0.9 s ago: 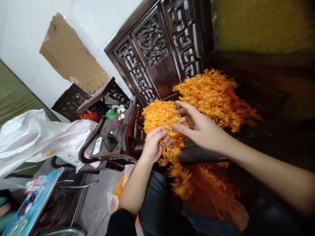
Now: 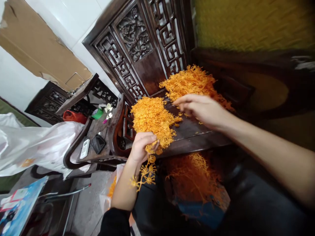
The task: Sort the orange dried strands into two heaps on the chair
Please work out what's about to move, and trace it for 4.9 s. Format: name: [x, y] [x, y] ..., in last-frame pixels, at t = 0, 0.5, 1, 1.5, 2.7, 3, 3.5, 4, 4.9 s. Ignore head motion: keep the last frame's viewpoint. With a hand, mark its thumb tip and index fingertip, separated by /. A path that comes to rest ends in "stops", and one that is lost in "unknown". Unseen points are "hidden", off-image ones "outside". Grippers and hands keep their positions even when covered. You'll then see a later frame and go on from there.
orange branched sprig: [152, 152] [154, 147] [143, 152] [150, 148] [158, 151] [145, 150] [156, 132] [146, 129] [158, 138]
left hand: [156, 136]/[149, 148] [158, 136]/[151, 147] [147, 132]/[141, 146] [150, 126]/[152, 139] [157, 127]/[158, 138] [142, 125]/[146, 130] [151, 120]/[154, 116] [131, 117]/[133, 118] [152, 125]/[152, 133]
right hand: [180, 101]/[174, 102] [167, 119]/[165, 121] [194, 79]/[193, 89] [161, 123]/[159, 128] [161, 129]/[163, 130] [189, 98]/[189, 100] [159, 136]/[153, 130] [166, 138]/[155, 135] [160, 124]/[162, 125]

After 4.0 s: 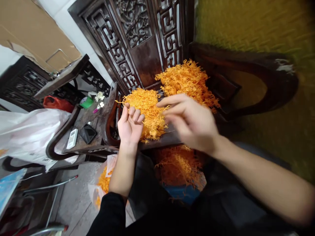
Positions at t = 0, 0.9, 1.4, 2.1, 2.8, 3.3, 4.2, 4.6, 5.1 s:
orange branched sprig: [143, 118] [154, 127] [152, 123] [152, 133] [147, 134] [158, 127] [161, 134] [162, 127] [158, 124]
left hand: [127, 105]/[129, 106] [148, 114]/[147, 122] [154, 120]/[148, 116] [155, 117]/[153, 127] [145, 109]/[145, 116] [165, 123]/[162, 129] [172, 127]/[168, 133] [152, 108]/[153, 111] [161, 116]/[158, 114]
right hand: [166, 124]/[155, 122] [158, 112]/[160, 114] [153, 125]/[153, 116] [155, 123]/[153, 113] [154, 141]/[152, 143] [167, 107]/[172, 114] [215, 74]/[202, 86] [167, 113]/[161, 108] [162, 120]/[162, 118]

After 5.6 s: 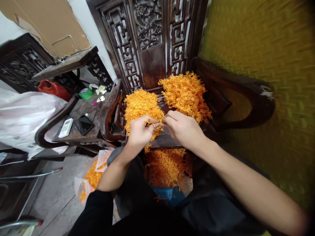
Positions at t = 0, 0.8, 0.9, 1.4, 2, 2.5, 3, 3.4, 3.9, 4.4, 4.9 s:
orange branched sprig: [155, 127] [139, 114] [138, 114] [135, 111] [159, 138] [157, 131] [156, 135] [157, 131] [146, 136] [151, 145] [140, 146]
left hand: [157, 124]/[158, 123] [141, 106]/[137, 107] [138, 105]/[136, 106] [132, 103]/[132, 107] [147, 115]/[118, 93] [160, 127]/[157, 123] [164, 120]/[161, 122] [164, 121]/[159, 124] [157, 131]/[151, 132] [159, 144]/[156, 147] [148, 140]/[144, 143]
right hand: [161, 124]/[163, 125] [166, 117]/[166, 113] [163, 117]/[170, 120] [153, 131]/[155, 133] [160, 128]/[168, 132] [167, 118]/[172, 125] [163, 115]/[164, 113] [173, 108]/[176, 112] [200, 92]/[195, 96] [158, 134]/[159, 130] [173, 109]/[175, 113]

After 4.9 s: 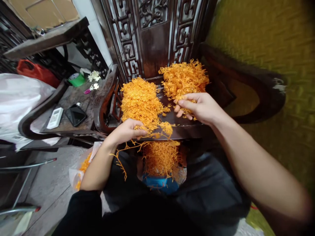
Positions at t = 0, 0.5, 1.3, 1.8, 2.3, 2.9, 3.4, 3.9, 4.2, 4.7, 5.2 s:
orange branched sprig: [138, 140] [133, 134] [120, 134] [121, 135] [120, 137] [120, 135] [118, 135] [125, 134] [131, 129] [127, 131] [125, 131]
left hand: [147, 134]/[143, 137] [144, 123]/[139, 126] [133, 119]/[128, 121] [136, 120]/[131, 124] [135, 127]/[128, 131] [132, 124]/[126, 128] [130, 122]/[125, 126] [137, 123]/[131, 126] [141, 122]/[133, 127] [138, 114]/[132, 118] [138, 114]/[132, 118]
right hand: [177, 101]/[178, 106] [167, 96]/[167, 104] [154, 93]/[150, 99] [150, 101]/[149, 97] [169, 103]/[168, 105] [148, 114]/[148, 107] [162, 139]/[164, 137] [152, 110]/[147, 106] [155, 119]/[153, 121] [155, 112]/[154, 108] [152, 101]/[151, 98]

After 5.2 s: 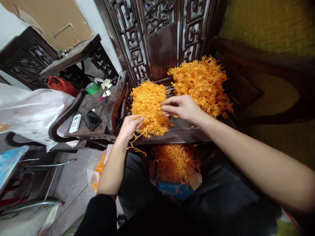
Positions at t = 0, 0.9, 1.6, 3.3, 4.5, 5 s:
orange branched sprig: [136, 134] [140, 135] [154, 129] [155, 128] [142, 125] [148, 138]
left hand: [148, 117]/[142, 121] [148, 112]/[140, 117] [164, 109]/[159, 112] [164, 120]/[154, 105] [149, 111]/[146, 107] [157, 133]/[160, 128]
right hand: [162, 103]/[160, 100] [180, 95]/[178, 98] [160, 114]/[159, 114] [206, 76]/[203, 84] unknown

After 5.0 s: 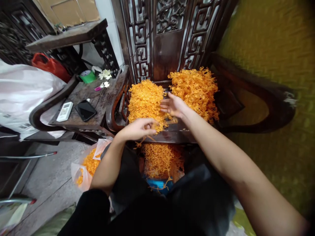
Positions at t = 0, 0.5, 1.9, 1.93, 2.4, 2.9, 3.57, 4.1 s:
orange branched sprig: [147, 134] [169, 165] hidden hidden hidden hidden hidden hidden
orange branched sprig: hidden hidden [229, 50] [233, 46] [252, 31] outside [173, 100] [154, 118]
left hand: [157, 131]/[160, 127] [172, 160]/[176, 159] [196, 103]/[187, 89] [196, 104]/[187, 91] [194, 102]/[183, 93] unknown

